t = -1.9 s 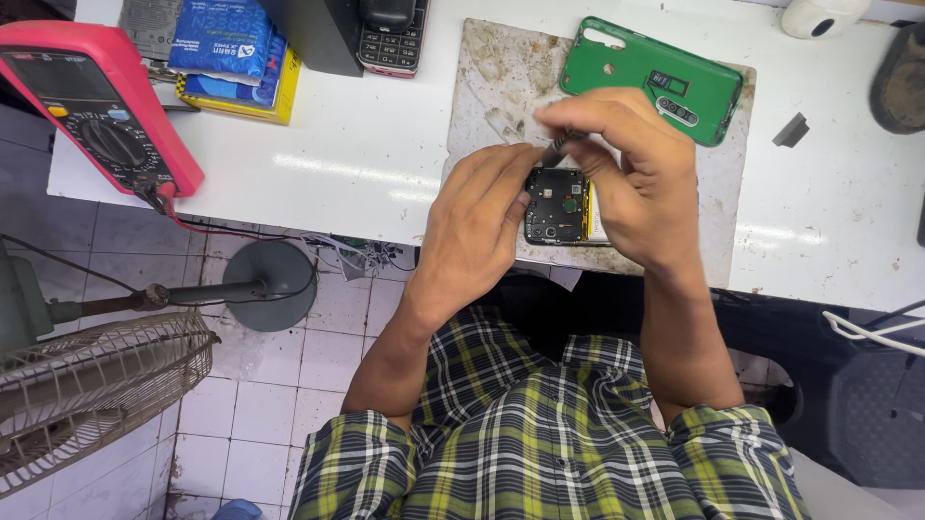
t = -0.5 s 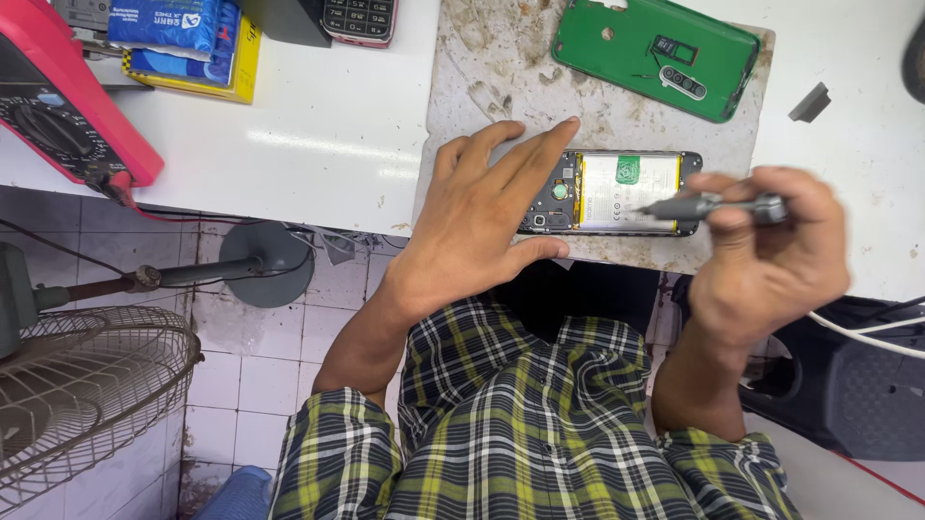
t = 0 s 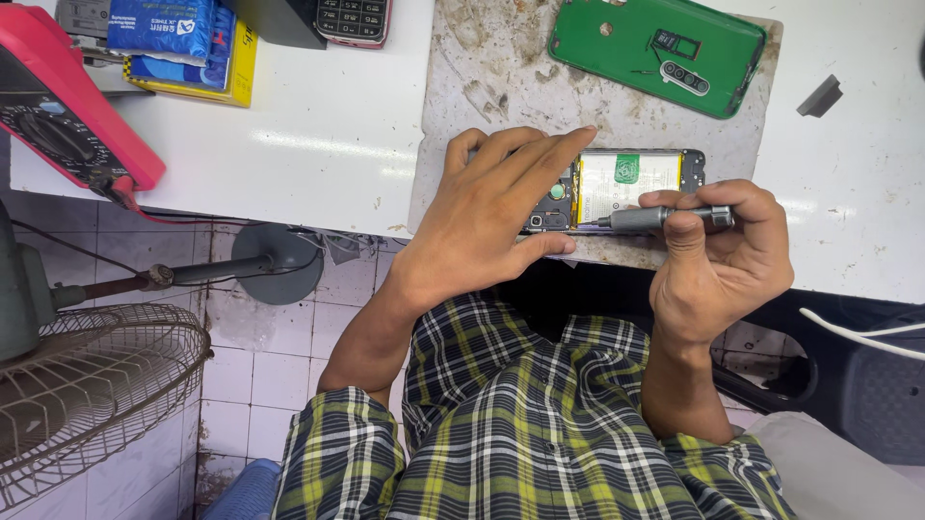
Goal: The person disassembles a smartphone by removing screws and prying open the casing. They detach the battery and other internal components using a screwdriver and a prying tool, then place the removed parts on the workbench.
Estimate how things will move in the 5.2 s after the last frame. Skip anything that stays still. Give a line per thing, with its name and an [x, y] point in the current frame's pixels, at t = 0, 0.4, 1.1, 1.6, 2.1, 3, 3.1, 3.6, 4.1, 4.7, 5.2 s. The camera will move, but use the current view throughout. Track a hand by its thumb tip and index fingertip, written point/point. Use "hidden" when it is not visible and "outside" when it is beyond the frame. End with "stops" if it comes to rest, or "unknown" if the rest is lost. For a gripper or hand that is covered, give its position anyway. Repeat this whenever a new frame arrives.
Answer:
gray precision screwdriver: [662, 220] [659, 205] [661, 205] [656, 224] [655, 219] [657, 224] [656, 221] [651, 217] [644, 213] [632, 208] [640, 224]
left hand: [571, 258]/[585, 130] [572, 255]/[584, 137] [572, 252]/[582, 134] [573, 254]/[581, 137] [574, 257]/[585, 137] [565, 250]/[585, 148] [565, 253]/[587, 146] [552, 261]/[581, 121] [552, 263]/[581, 129] [553, 270]/[573, 124] [563, 266]/[575, 123]
right hand: [678, 210]/[700, 198] [683, 188]/[695, 186] [671, 192]/[697, 187] [617, 242]/[612, 212] [612, 243]/[604, 219] [611, 244]/[611, 216] [610, 243]/[610, 214] [617, 235]/[623, 203] [619, 228]/[628, 195] [613, 222]/[618, 193] [556, 252]/[561, 196]

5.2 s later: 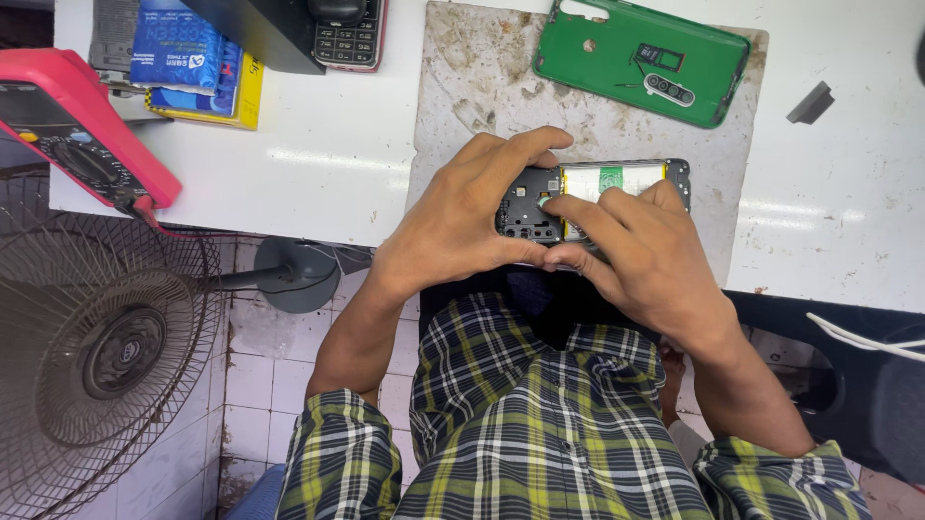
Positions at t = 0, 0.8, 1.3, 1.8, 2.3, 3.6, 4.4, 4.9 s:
gray precision screwdriver: [633, 234] [646, 260] [613, 277] [606, 273] [603, 273] [601, 274] [643, 257] [642, 256]
black plastic motherboard cover: [528, 204] [534, 204] [536, 208] [534, 203] [529, 196] [646, 51] [642, 60] [642, 60]
left hand: [556, 276]/[562, 137] [566, 275]/[565, 150] [568, 264]/[552, 199] [566, 265]/[554, 180] [556, 259]/[551, 158] [645, 129]/outside [529, 180]/[541, 167] [551, 182]/[541, 172]
right hand: [548, 262]/[553, 208] [587, 246]/[599, 214] [573, 253]/[577, 212] [568, 270]/[577, 219] [559, 271]/[565, 211] [558, 267]/[565, 211] [609, 215]/[619, 205] [609, 216]/[616, 205]

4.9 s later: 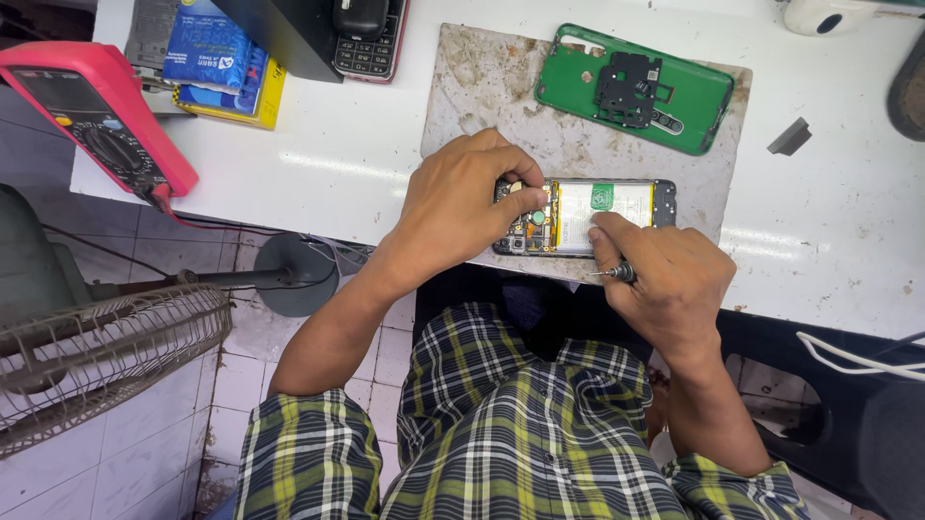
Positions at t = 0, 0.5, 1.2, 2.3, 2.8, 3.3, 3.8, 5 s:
gray precision screwdriver: [624, 272] [630, 270] [651, 270] [710, 268] [755, 240] [799, 225] [791, 214] [811, 316]
green fingerprint sensor with flex cable: [538, 217] [517, 179] [488, 127] stops
left hand: [541, 196]/[533, 186] [536, 188]/[535, 188] [496, 84]/[475, 26] [541, 272]/[536, 156] [536, 271]/[527, 171] [479, 244]/[476, 187] [447, 221]/[467, 216] [484, 241]/[495, 226]
right hand: [595, 232]/[602, 222] [598, 228]/[608, 220] [611, 226]/[623, 216] [673, 215]/[671, 222] [735, 252]/[771, 234] [799, 241]/[823, 215] [768, 228]/[796, 221] [843, 329]/[798, 304]

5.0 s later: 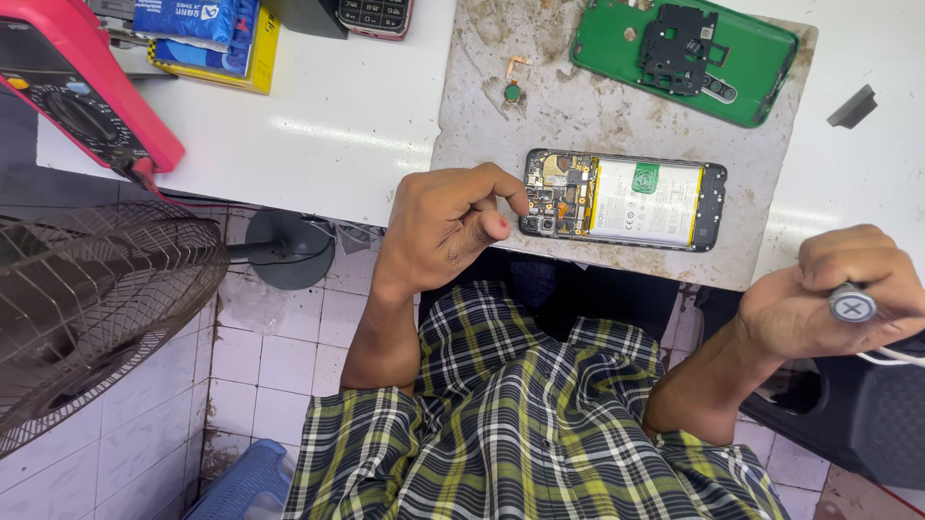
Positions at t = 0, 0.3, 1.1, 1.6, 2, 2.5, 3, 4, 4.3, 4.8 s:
gray precision screwdriver: [850, 300] [886, 264] [866, 220] [824, 206] [840, 206] [825, 204] [817, 205] [818, 206] [814, 200] [806, 201]
left hand: [513, 224]/[519, 204] [521, 226]/[520, 205] [537, 214]/[523, 204] [540, 220]/[524, 213] [547, 247]/[541, 167] [545, 250]/[548, 166] [545, 251]/[552, 168] [564, 293]/[576, 227] [575, 206]/[575, 177] [580, 190]/[582, 172]
right hand: [888, 317]/[834, 287] outside/[836, 262] [795, 220]/[860, 181] [775, 197]/[826, 176] [797, 212]/[837, 190] [784, 206]/[821, 193] [779, 204]/[814, 195] [776, 205]/[809, 193] [777, 202]/[804, 188] [769, 201]/[788, 193]

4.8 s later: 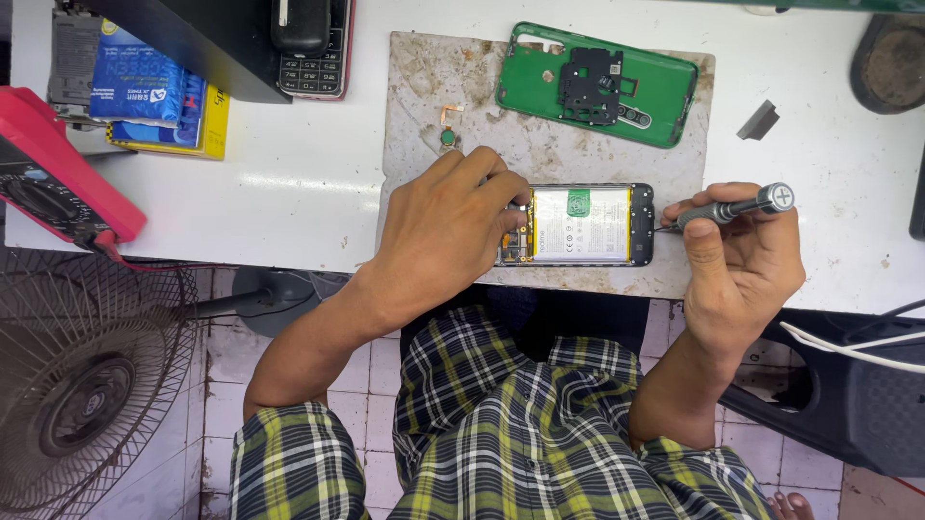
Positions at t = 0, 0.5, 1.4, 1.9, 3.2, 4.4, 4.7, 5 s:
gray precision screwdriver: [726, 211] [723, 210] [728, 207] [833, 168] hidden [786, 173] stops
thin dark metal prying tool: [757, 120] [757, 120] [757, 120] [757, 120] hidden [638, 190] [638, 182] [639, 175]
left hand: [520, 220]/[520, 204] [518, 215]/[513, 204] [540, 228]/[529, 183] [551, 195]/[539, 164] [581, 283]/[569, 178] [580, 287]/[577, 191] stops
right hand: [693, 214]/[711, 204] [689, 212]/[707, 203] [698, 211]/[715, 200] [807, 172]/[859, 141] [754, 153]/[756, 151] [645, 189]/[641, 175] [650, 182]/[643, 165] [649, 178]/[643, 169]

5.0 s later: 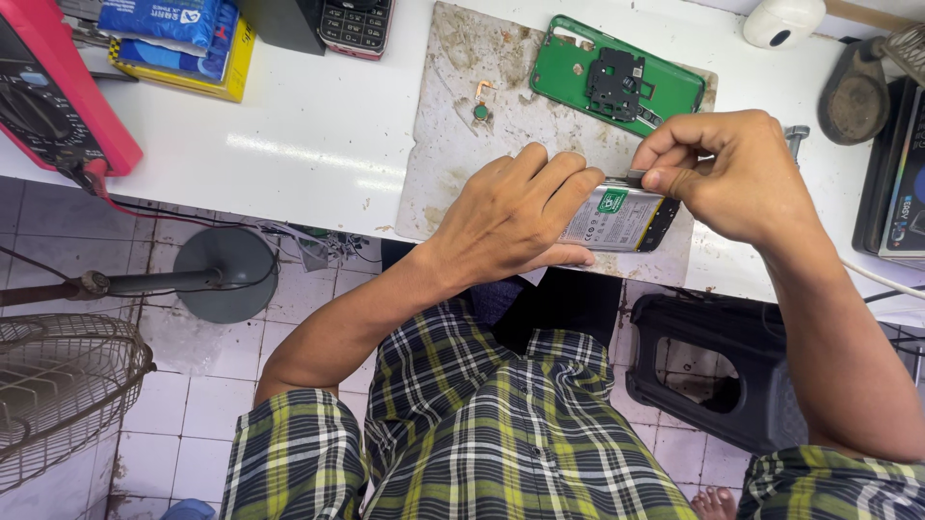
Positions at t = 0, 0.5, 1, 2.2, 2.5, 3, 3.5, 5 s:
opened smartphone with white battery: [587, 215] [587, 216] [584, 212] [534, 160] [448, 172] [448, 141] [545, 162] [573, 181]
thin dark metal prying tool: [636, 175] [615, 182] [612, 174] [596, 185] [686, 225] [615, 143] [707, 101] [625, 173]
left hand: [583, 266]/[592, 175] [585, 265]/[593, 173] [581, 265]/[590, 174] [456, 131]/[576, 110] [347, 165]/[484, 129] [349, 116]/[475, 87] [463, 115]/[590, 107] [506, 160]/[605, 155]
right hand: [648, 176]/[645, 168] [654, 191]/[627, 182] [621, 175]/[626, 173] [604, 199]/[616, 191] [691, 224]/[699, 227] [593, 172]/[601, 163] [714, 112]/[709, 92] [626, 181]/[641, 177]

